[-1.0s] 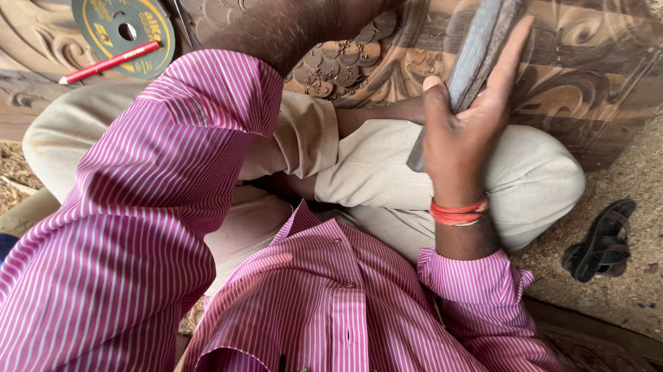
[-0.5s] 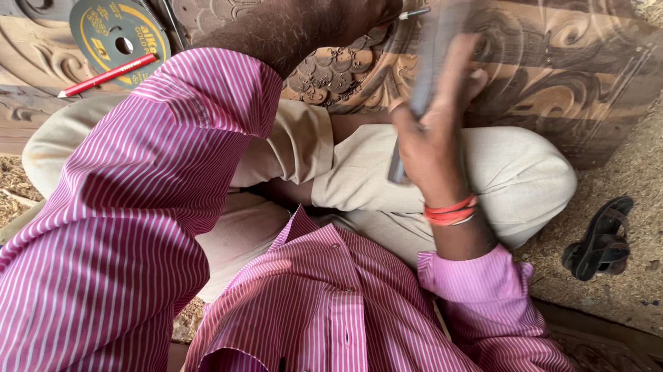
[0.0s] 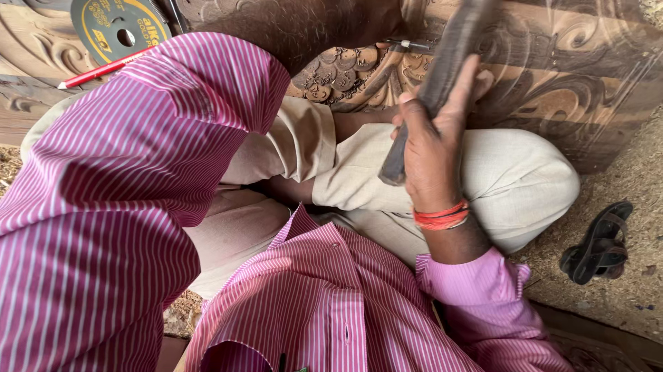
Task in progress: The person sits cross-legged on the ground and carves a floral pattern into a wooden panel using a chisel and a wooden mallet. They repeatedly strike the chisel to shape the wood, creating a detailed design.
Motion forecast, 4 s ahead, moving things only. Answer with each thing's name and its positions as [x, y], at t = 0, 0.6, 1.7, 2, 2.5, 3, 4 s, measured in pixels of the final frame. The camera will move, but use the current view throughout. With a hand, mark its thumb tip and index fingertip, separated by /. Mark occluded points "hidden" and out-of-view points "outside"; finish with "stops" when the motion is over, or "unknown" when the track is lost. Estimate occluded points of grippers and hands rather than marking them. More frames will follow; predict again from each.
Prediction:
flat wooden mallet stick: [441, 74] [459, 63] [424, 64] [418, 63] [412, 70] [420, 63] [409, 73]
thin metal chisel: [404, 44] [409, 40] [281, 16] [280, 20] [282, 22] [278, 2] [307, 14]
left hand: [394, 27]/[403, 20] [382, 24]/[393, 17] [274, 52]/[259, 54] [282, 58]/[261, 62] [290, 58]/[260, 61] [291, 22]/[275, 23] outside
right hand: [412, 99]/[486, 60] [422, 94]/[481, 60] [359, 119]/[431, 59] [356, 125]/[417, 67] [369, 103]/[447, 55] [382, 81]/[465, 27] [354, 91]/[384, 36]

